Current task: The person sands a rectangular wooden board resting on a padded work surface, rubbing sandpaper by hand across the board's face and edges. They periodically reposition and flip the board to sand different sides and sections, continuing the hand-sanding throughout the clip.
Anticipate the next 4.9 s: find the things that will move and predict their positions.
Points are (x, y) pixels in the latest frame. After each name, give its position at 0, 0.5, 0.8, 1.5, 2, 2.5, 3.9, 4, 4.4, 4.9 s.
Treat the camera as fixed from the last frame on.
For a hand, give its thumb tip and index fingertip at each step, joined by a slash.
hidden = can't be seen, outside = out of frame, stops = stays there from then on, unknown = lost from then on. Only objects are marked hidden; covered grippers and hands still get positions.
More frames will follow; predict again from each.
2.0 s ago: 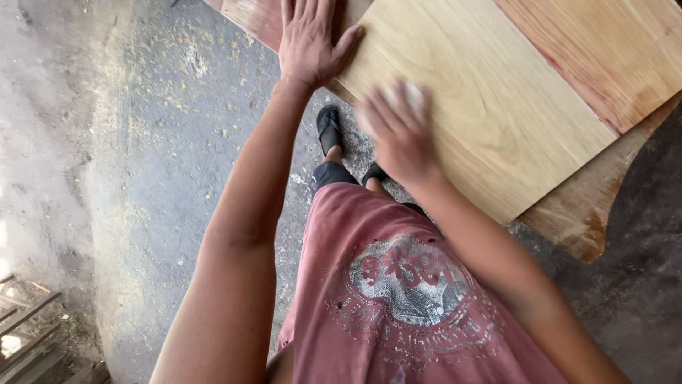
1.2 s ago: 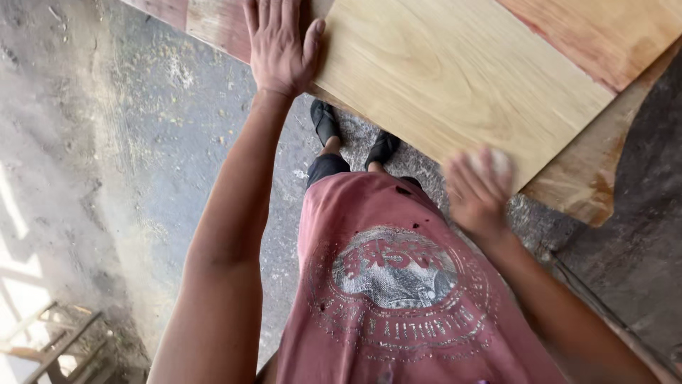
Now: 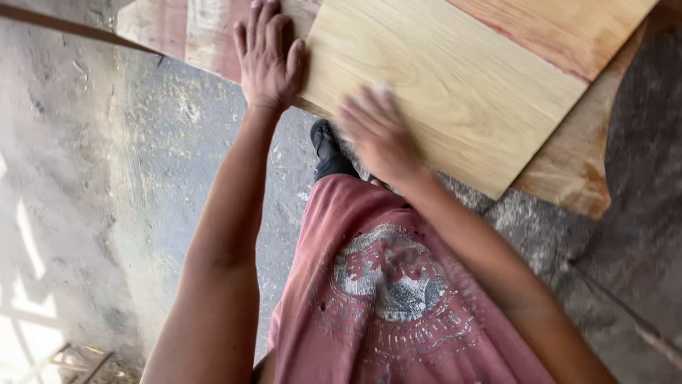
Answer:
two-tone rectangular wooden board: (474, 48) (474, 48) (474, 48) (474, 48) (474, 48) (474, 48) (448, 80) (451, 83) (431, 86) (441, 90)
piece of sandpaper: (373, 101) (391, 103) (430, 133) (374, 78) (349, 36) (358, 43) (386, 174) (398, 180) (457, 155) (496, 160)
left hand: (300, 41)/(283, 16) (299, 43)/(283, 18) (301, 44)/(283, 20) (294, 36)/(285, 10) (296, 40)/(284, 14) (300, 45)/(287, 19) outside outside (334, 58)/(293, 6) (433, 83)/(443, 15)
right hand: (351, 134)/(347, 109) (373, 141)/(366, 123) (396, 157)/(394, 139) (357, 121)/(344, 98) (333, 77)/(324, 51) (333, 83)/(326, 56) (383, 173)/(397, 158) (396, 180)/(415, 166) (442, 155)/(458, 155) (471, 160)/(489, 147)

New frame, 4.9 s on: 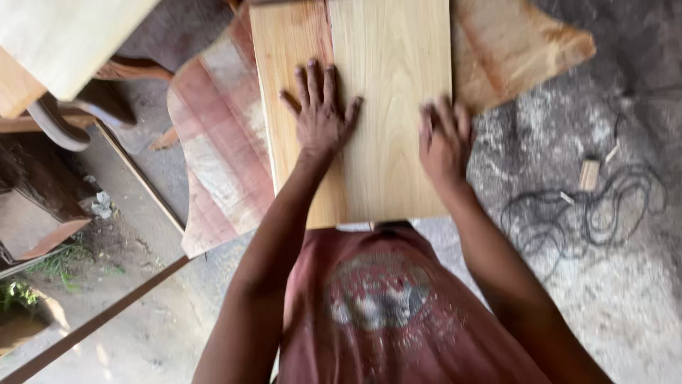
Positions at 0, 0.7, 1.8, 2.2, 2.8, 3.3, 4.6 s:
piece of sandpaper: (437, 111) outside (445, 49) (428, 214) (302, 171) (336, 151) (333, 98)
left hand: (350, 112)/(318, 76) (347, 96)/(311, 62) (348, 99)/(312, 67) (345, 104)/(317, 73) (309, 180)/(307, 150) (335, 161)/(340, 134) (339, 116)/(344, 93)
right hand: (422, 126)/(424, 108) (417, 27)/(415, 5) (423, 66)/(426, 49) (417, 223)/(411, 210) (354, 108)/(370, 72) (370, 102)/(378, 72) (374, 101)/(378, 74)

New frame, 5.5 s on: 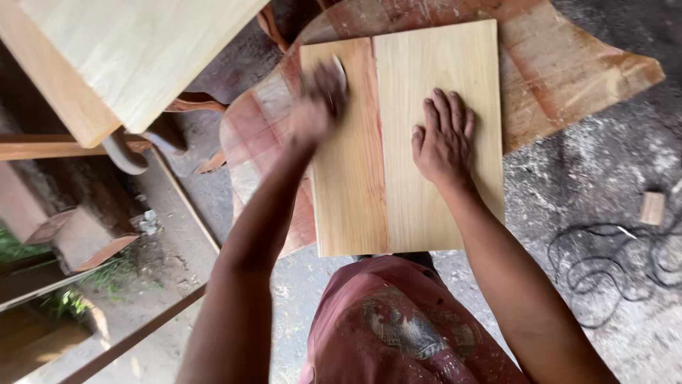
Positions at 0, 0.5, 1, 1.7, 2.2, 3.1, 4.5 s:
piece of sandpaper: (332, 75) (323, 51) (316, 64) (336, 132) (342, 55) (353, 31) (372, 44)
left hand: (345, 100)/(333, 77) (332, 87)/(328, 50) (322, 102)/(317, 66) (348, 151)/(346, 127) (352, 86)/(351, 54) (365, 68)/(361, 47) (376, 90)/(378, 57)

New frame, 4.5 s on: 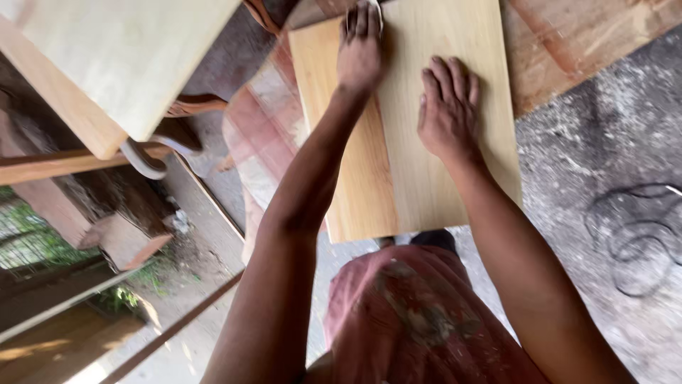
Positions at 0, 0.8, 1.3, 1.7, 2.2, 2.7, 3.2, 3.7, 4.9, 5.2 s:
two-tone rectangular wooden board: (410, 117) (410, 117) (410, 117) (410, 117) (402, 105) (400, 114) (405, 112) (463, 75) (401, 112) (401, 112)
piece of sandpaper: (368, 17) (378, 66) (359, 1) (362, 95) (352, 269) (417, 177) (496, 154) (615, 59) (395, 181) (378, 227)
left hand: (377, 66)/(375, 30) (383, 98)/(381, 73) (372, 33)/(364, 0) (368, 115)/(360, 85) (361, 251)/(362, 241) (353, 218)/(336, 216) (362, 202)/(351, 225) (414, 144)/(401, 152) (362, 199)/(383, 192) (367, 187)/(389, 192)
right hand: (422, 96)/(427, 70) (425, 96)/(428, 73) (426, 98)/(430, 72) (420, 96)/(427, 68) (408, 99)/(418, 66) (428, 179)/(417, 172) (514, 152)/(502, 143) (624, 58)/(634, 38) (389, 222)/(389, 205) (356, 254)/(364, 221)

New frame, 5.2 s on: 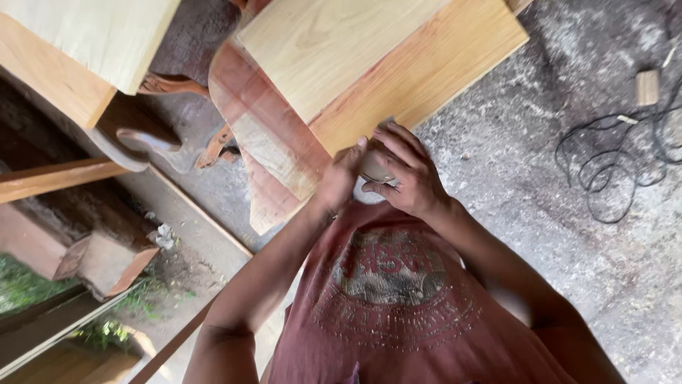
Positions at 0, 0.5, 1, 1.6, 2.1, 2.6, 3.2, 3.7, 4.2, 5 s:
piece of sandpaper: (377, 160) (494, 48) (434, 103) (517, 34) (508, 55) (413, 129) (460, 62) (434, 42) (403, 74) outside
left hand: (361, 126)/(380, 134) (361, 76)/(334, 35) (358, 75)/(331, 35) (357, 73)/(330, 32) (357, 73)/(331, 34) (358, 74)/(331, 34) (336, 65)/(322, 33) (324, 65)/(316, 45) (327, 66)/(317, 46) (324, 65)/(312, 43)
right hand: (363, 185)/(367, 147) (457, 68)/(473, 47) (421, 113)/(429, 92) (468, 64)/(467, 58) (488, 69)/(489, 56) (450, 115)/(450, 95) (431, 91)/(422, 82) (402, 75)/(406, 58) (403, 94)/(391, 73) (414, 5)/outside

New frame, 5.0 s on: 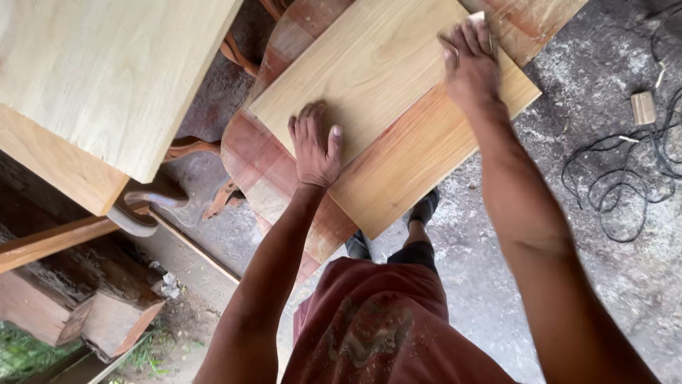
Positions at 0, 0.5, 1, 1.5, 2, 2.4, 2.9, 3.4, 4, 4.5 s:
piece of sandpaper: (472, 28) (351, 143) outside (355, 18) (337, 74) (399, 140) (514, 74) (530, 87) (431, 166) (529, 177)
left hand: (336, 128)/(322, 105) (330, 131)/(318, 112) (327, 130)/(312, 122) (328, 135)/(305, 121) (331, 132)/(297, 108) (339, 126)/(315, 103) (341, 119)/(309, 98) (341, 121)/(306, 100) (344, 123)/(308, 103) (378, 228)/(358, 189)
right hand: (421, 63)/(422, 53) (365, 132)/(360, 109) (374, 25)/outside (339, 41)/(338, 15) (347, 75)/(336, 50) (399, 142)/(393, 118) (469, 102)/(468, 79) (487, 112)/(491, 93) (421, 185)/(423, 162) (521, 178)/(521, 173)

